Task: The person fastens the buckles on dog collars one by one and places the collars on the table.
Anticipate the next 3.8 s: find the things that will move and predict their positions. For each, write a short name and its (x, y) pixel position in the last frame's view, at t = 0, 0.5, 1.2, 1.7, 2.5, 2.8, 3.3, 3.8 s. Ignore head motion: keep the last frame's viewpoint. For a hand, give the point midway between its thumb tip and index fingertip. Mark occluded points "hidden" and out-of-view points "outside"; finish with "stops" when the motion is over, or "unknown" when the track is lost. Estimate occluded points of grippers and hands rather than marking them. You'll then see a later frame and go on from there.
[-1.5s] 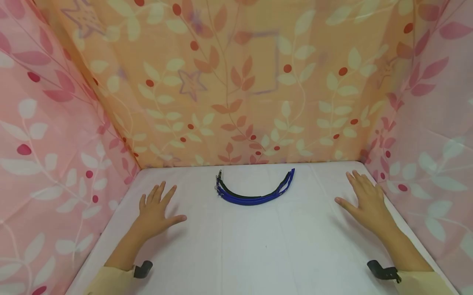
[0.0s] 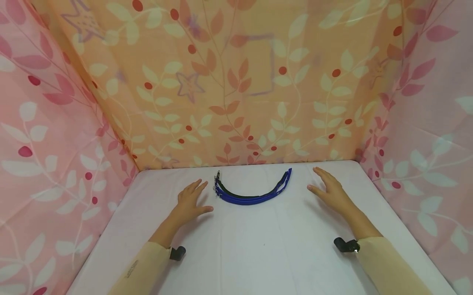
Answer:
blue dog collar: (251, 203) (251, 203) (251, 203) (251, 203) (252, 207) (253, 210) (252, 215) (251, 222)
right hand: (311, 179) (302, 179) (297, 176) (290, 174) (289, 177) (292, 181) (294, 187) (297, 190)

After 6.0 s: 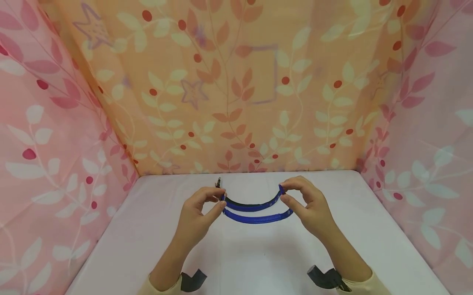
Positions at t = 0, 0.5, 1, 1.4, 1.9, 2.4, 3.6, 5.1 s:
blue dog collar: (258, 220) (260, 236) (260, 244) (258, 245) (256, 246) (249, 238) (251, 237) (254, 243)
left hand: (224, 199) (233, 209) (243, 217) (246, 221) (244, 219) (238, 212) (242, 212) (257, 228)
right hand: (281, 193) (271, 214) (259, 223) (256, 227) (258, 222) (259, 222) (256, 220) (258, 219)

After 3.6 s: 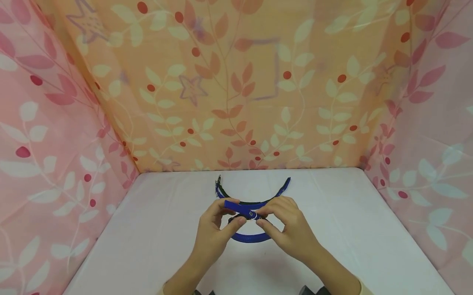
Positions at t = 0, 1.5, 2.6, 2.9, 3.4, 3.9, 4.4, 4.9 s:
blue dog collar: (251, 238) (253, 244) (250, 245) (248, 249) (248, 249) (251, 249) (255, 243) (258, 238)
left hand: (241, 212) (257, 229) (250, 218) (247, 217) (249, 219) (251, 222) (247, 221) (242, 218)
right hand: (255, 221) (257, 220) (263, 213) (267, 214) (264, 220) (258, 221) stops

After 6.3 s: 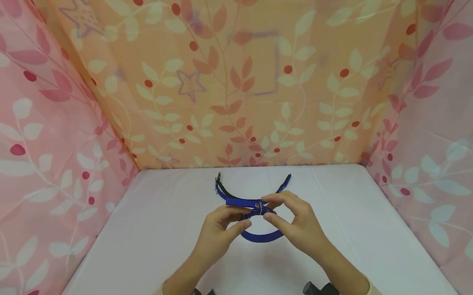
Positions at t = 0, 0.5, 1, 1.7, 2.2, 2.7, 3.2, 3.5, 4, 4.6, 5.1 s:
blue dog collar: (260, 238) (258, 242) (255, 242) (253, 242) (251, 240) (247, 240) (247, 249) (246, 250) (246, 249) (250, 242) (249, 230)
left hand: (250, 219) (252, 219) (253, 223) (248, 216) (250, 222) (249, 220) (249, 221) (249, 222) (250, 223) (252, 226) (241, 222)
right hand: (262, 209) (260, 214) (260, 213) (260, 213) (259, 216) (261, 217) (262, 223) (263, 227) (260, 222) (257, 226) (264, 230)

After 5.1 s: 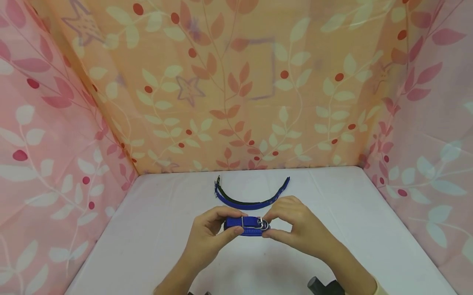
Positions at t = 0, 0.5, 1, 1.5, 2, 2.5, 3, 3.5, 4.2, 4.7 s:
blue dog collar: (248, 231) (248, 228) (248, 218) (251, 204) (253, 199) (251, 191) (251, 184) (250, 179) (222, 188) (208, 194)
left hand: (239, 223) (235, 222) (234, 216) (235, 208) (236, 212) (232, 206) (230, 204) (230, 200) (203, 208) (190, 214)
right hand: (262, 231) (265, 224) (268, 218) (269, 222) (266, 215) (268, 208) (269, 202) (266, 199) (237, 205) (221, 209)

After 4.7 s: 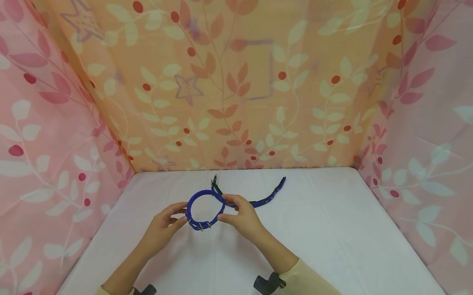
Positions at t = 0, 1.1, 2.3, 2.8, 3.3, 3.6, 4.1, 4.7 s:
blue dog collar: (205, 193) (192, 205) (193, 207) stops
left hand: (187, 212) (176, 221) (176, 223) (175, 224) (176, 218) (186, 211) (203, 205) (206, 194)
right hand: (218, 207) (202, 220) (202, 221) (204, 222) (210, 224) (222, 223) (246, 219) (273, 204)

